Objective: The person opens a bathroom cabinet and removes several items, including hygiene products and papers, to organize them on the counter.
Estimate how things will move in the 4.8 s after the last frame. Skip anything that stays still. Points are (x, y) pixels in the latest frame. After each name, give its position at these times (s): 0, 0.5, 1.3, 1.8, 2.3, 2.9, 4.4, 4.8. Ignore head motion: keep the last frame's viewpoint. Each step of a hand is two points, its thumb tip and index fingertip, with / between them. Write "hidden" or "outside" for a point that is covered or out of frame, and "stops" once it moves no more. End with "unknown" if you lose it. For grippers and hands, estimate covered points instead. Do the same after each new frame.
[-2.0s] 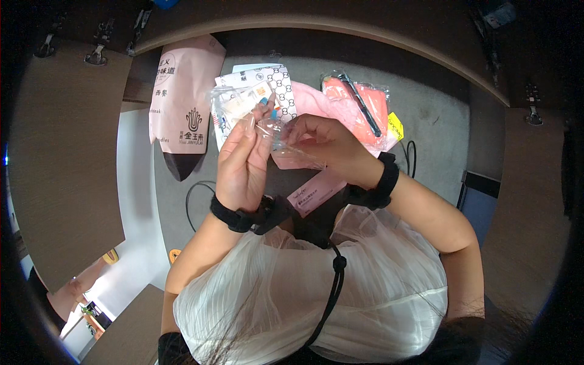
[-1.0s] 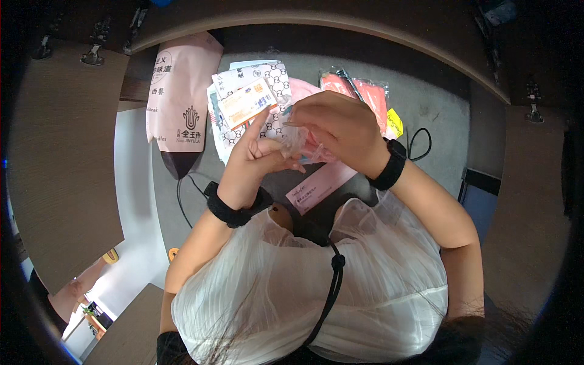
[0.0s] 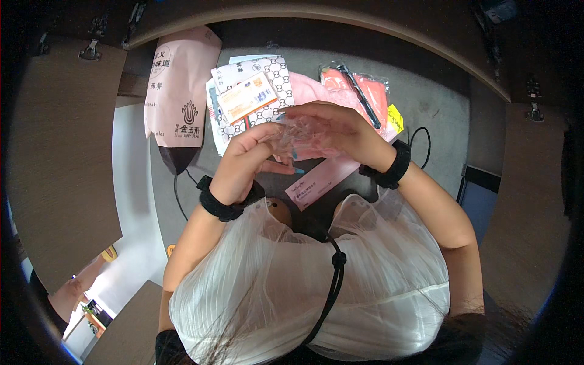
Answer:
clear plastic wrapper: (299, 137) (301, 139) (310, 154) (303, 164) (292, 143) stops
left hand: (273, 147)/(289, 134) (276, 148)/(291, 140) (279, 167)/(294, 153) (286, 172)/(296, 144) (273, 148)/(277, 139) (274, 145)/(269, 134) (289, 151)/(285, 116) (281, 146)/(287, 127)
right hand: (310, 143)/(295, 114) (318, 128)/(310, 117) (313, 151)/(303, 150) (313, 163)/(302, 157) (308, 135)/(303, 127) (302, 139)/(296, 129) (300, 127)/(285, 130) (296, 134)/(286, 141)

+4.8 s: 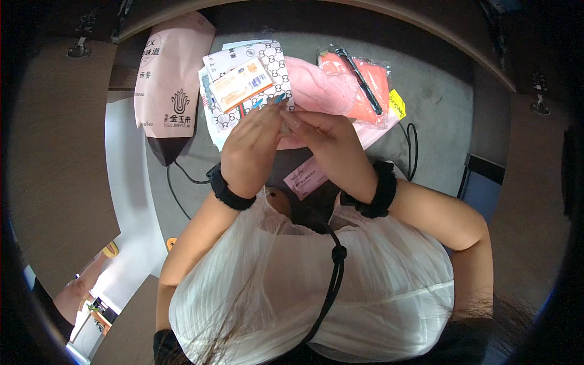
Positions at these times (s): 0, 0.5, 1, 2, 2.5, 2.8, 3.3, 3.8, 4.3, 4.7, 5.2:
clear plastic wrapper: (285, 126) (281, 144) (291, 144) (280, 134) hidden hidden hidden hidden (261, 145) (260, 150) (257, 149)
pink towel cap with bunny ears: (318, 97) (318, 97) (318, 97) (318, 97) (318, 97) (318, 97) (318, 97) (318, 97) (318, 104) (396, 71) (353, 86)
left hand: (275, 131)/(281, 111) (288, 148)/(284, 135) (299, 158)/(297, 116) (289, 149)/(287, 134) (289, 159)/(282, 153) (298, 176)/(288, 166) (303, 189)/(281, 174) (303, 176)/(302, 156) (271, 139)/(274, 115) (267, 149)/(270, 116) (263, 147)/(264, 114)
right hand: (291, 118)/(281, 126) (290, 141)/(282, 141) (292, 138)/(280, 137) (297, 144)/(279, 132) (286, 160)/(285, 153) (299, 175)/(293, 167) (299, 178)/(295, 177) (301, 176)/(297, 173) (336, 99)/(343, 105) (430, 64)/(422, 40) (343, 145)/(333, 129)

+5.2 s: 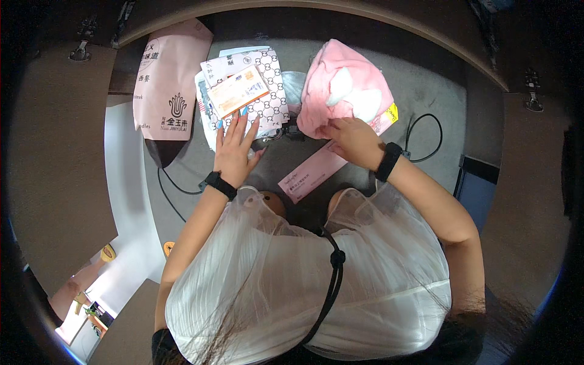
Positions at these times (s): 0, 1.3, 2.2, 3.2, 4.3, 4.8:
clear plastic wrapper: (252, 153) (237, 151) (237, 145) (235, 149) (231, 127) (221, 123)
pink towel cap with bunny ears: (345, 91) (370, 97) stops
stack of patterned flat packets: (244, 97) (243, 96) (252, 106) (236, 93) stops
round chrome fitting: hidden (285, 166) (287, 185) stops
black square plastic frame: (292, 130) hidden (271, 141) (292, 157) stops
pink handled brush: hidden hidden hidden (284, 137) (325, 159) (325, 159)
pale blue mesh pouch: (293, 89) (293, 89) (293, 89) (293, 89) (310, 82) (317, 81)
left hand: (258, 152)/(259, 119) (240, 144)/(247, 128) (237, 140)/(252, 121) (244, 149)/(245, 131) (234, 123)/(246, 102) (224, 119)/(226, 93)
right hand: (335, 149)/(325, 133) (300, 169)/(293, 147) (271, 127)/(279, 108) (296, 130)/(296, 118) (319, 66)/(327, 59) (257, 93)/(270, 81)

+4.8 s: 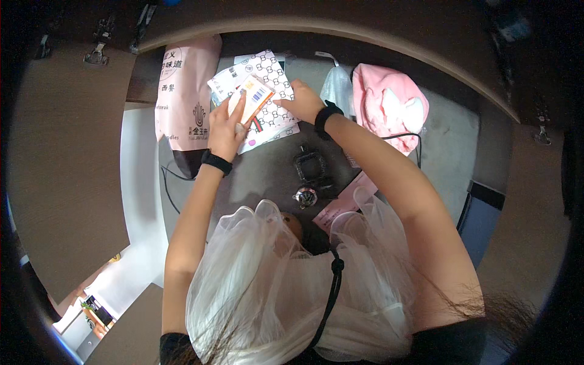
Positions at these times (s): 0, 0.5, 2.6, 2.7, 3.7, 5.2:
small orange and white packet: (251, 99) (259, 179) (255, 185) stops
stack of patterned flat packets: (256, 100) (245, 106) (252, 111) stops
white manual with dark band: (278, 62) (278, 62) (269, 62) (268, 62) (341, 100) (239, 81)
left hand: (243, 125)/(245, 98) (247, 198)/(254, 179) (248, 139)/(239, 111) (248, 138)/(239, 110) (255, 131)/(244, 104) (132, 28)/(123, 24)
right hand: (277, 100)/(290, 89) (270, 113)/(278, 101) (289, 74)/(290, 70) (289, 72)/(290, 69) (368, 58)/(366, 53) (326, 160)/(294, 144)

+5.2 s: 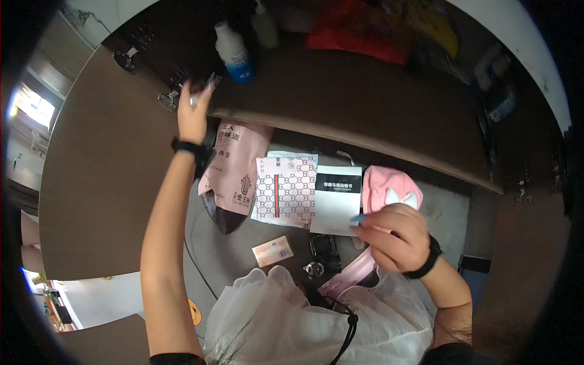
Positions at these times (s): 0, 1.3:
white and blue bottle: (235, 55) (240, 216)
left hand: (211, 90)/(198, 79) (231, 222)/(222, 205)
right hand: (368, 240)/(361, 234) (336, 223)/(327, 212)

